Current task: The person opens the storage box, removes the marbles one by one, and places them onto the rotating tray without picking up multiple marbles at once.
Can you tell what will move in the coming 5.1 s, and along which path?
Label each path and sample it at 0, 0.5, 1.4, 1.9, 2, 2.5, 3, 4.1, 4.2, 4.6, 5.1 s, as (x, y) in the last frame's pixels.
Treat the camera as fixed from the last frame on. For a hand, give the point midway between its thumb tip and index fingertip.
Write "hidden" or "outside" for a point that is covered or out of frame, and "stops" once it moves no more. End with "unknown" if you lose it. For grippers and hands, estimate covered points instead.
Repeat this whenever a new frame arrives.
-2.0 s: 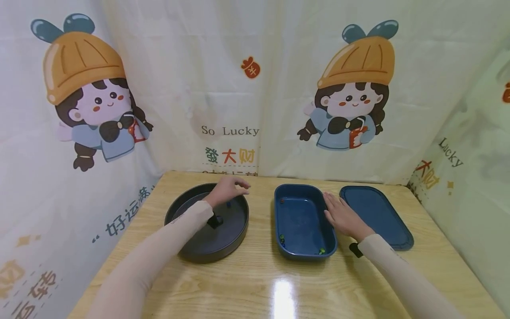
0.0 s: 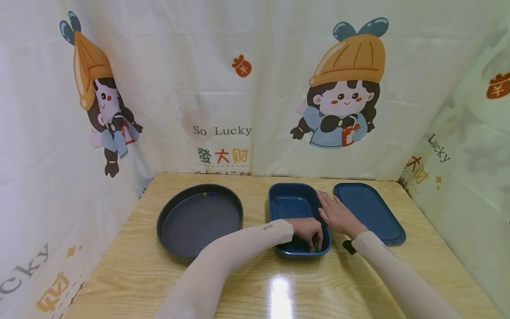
yellow marble: (316, 247) (317, 238) (283, 210) (233, 200) (227, 198) (216, 195) (218, 201) stops
left hand: (318, 254) (319, 242) (285, 215) (235, 202) (228, 199) (215, 197) (217, 203) (217, 204) (217, 202) (226, 184) (280, 191)

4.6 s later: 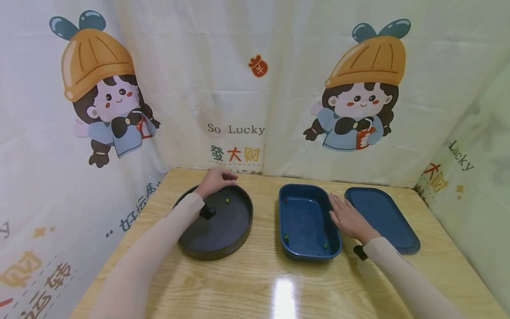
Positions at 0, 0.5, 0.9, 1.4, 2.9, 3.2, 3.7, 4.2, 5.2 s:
green marble: (326, 245) (326, 245) (326, 245) (326, 245) (326, 247) (324, 242) (324, 227) (319, 219) (281, 197)
left hand: (237, 182) (291, 192) (324, 206) (330, 232) (329, 251) (327, 247) (326, 232) (321, 223) (283, 200)

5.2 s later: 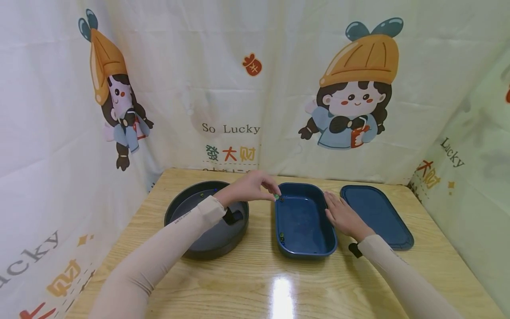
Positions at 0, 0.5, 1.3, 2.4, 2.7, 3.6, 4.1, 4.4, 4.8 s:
green marble: (277, 197) (246, 193) (211, 196) (206, 203) stops
left hand: (278, 200) (246, 196) (210, 198) (204, 205) (205, 206) (203, 203) (194, 189) (185, 191) (170, 201)

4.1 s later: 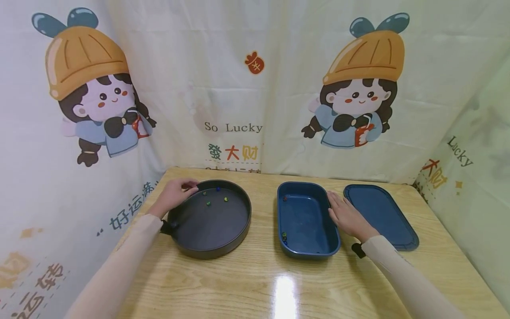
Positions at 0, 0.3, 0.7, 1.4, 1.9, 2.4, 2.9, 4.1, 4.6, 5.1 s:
left hand: (196, 188) (187, 191) (172, 201) (171, 204) (170, 206) stops

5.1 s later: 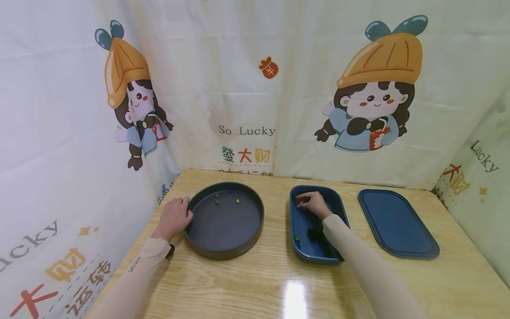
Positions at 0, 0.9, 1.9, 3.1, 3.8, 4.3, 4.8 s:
red marble: (297, 205) (294, 206) (292, 190) (225, 194) (216, 215) (217, 222) (218, 221)
right hand: (298, 204) (293, 208) (291, 190) (223, 195) (214, 218) (215, 224) (215, 222)

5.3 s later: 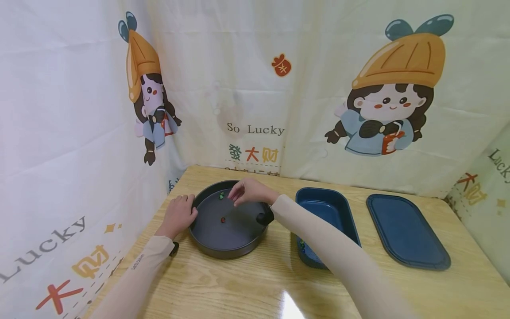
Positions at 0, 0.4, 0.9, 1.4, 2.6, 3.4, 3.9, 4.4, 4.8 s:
green marble: (302, 242) (302, 242) (302, 242) (302, 242) (303, 242) (307, 237) (312, 221) (305, 197) (287, 188)
right hand: (230, 205) (254, 201) (293, 216) (305, 233) (304, 246) (308, 242) (311, 225) (305, 199) (286, 190)

